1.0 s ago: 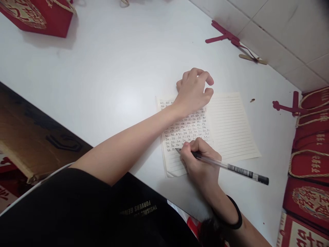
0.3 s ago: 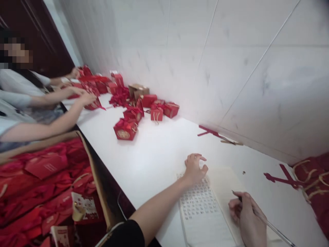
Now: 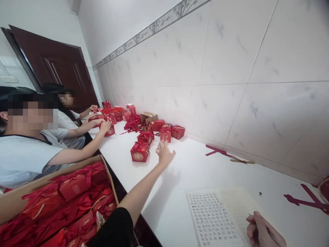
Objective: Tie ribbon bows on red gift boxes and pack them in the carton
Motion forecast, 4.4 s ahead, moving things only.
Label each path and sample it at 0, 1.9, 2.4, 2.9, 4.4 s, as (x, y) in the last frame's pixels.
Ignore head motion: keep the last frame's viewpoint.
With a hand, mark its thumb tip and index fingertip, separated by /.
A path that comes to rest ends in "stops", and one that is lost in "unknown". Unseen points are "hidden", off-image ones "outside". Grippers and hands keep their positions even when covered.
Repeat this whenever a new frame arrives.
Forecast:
clear pen with black cap: (260, 224) hidden hidden outside outside
red gift box with gold emblem: (140, 152) hidden (11, 212) hidden hidden

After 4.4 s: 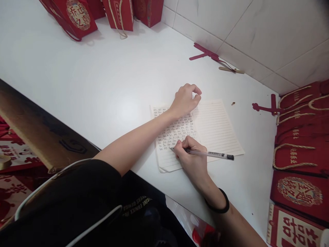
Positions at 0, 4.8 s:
clear pen with black cap: (205, 153) (234, 143)
right hand: (178, 142)/(188, 155) (214, 123)/(211, 133)

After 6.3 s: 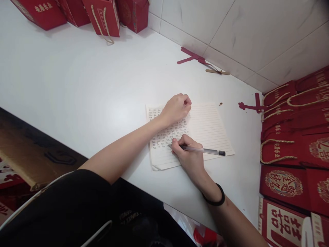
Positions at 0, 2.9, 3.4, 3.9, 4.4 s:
clear pen with black cap: (198, 150) (226, 133) (225, 139) (114, 115) (135, 137)
red gift box with ribbon and rope handle: (103, 16) (101, 6) (97, 102) (94, 142) (103, 139)
left hand: (186, 106)/(190, 107) (107, 25)/outside (87, 120)/(84, 81) (73, 134)/(80, 133) (82, 131)/(85, 132)
right hand: (173, 139)/(181, 152) (207, 120)/(207, 133) (209, 122)/(203, 127) (70, 112)/(97, 107) (101, 123)/(123, 123)

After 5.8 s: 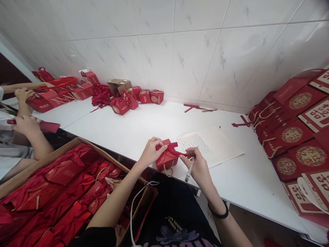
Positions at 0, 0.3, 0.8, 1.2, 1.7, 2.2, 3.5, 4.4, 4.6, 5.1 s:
clear pen with black cap: (191, 167) (163, 177) (159, 173) (159, 182) (184, 173) (190, 162) (183, 151) (183, 153) stops
left hand: (166, 145)/(164, 149) (164, 148)/(164, 150) (166, 150)/(165, 152) (166, 150)/(165, 152) (165, 150)/(165, 152) (165, 151)/(165, 152) (159, 151)/(159, 152) (157, 149)/(160, 148) (155, 151)/(158, 150) (156, 150)/(158, 151)
right hand: (181, 154)/(187, 153) (158, 165)/(156, 166) (159, 160)/(156, 164) (157, 166)/(157, 173) (178, 154)/(176, 154) (178, 153)/(181, 155) (172, 144)/(174, 143) stops

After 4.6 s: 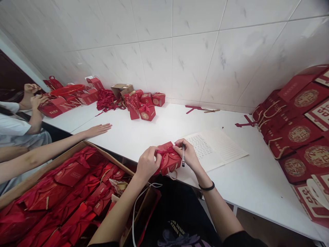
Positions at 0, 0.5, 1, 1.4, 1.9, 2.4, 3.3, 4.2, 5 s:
left hand: (157, 153)/(159, 152) (158, 151)/(159, 152) (157, 153)/(159, 155) (159, 156)/(161, 155) (155, 152)/(154, 157) (155, 153)/(154, 154) (158, 154)/(159, 150) (156, 151)/(155, 157) (158, 148)/(152, 161)

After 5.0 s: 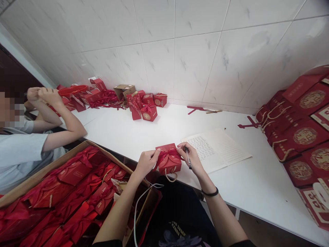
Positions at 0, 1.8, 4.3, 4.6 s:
clear pen with black cap: (189, 158) (221, 169) (234, 152) (227, 156)
left hand: (160, 149)/(153, 161) (170, 167)/(168, 147) unknown
right hand: (177, 147)/(178, 149) (214, 161)/(216, 161) (217, 144)/(216, 151) (209, 148)/(212, 153)

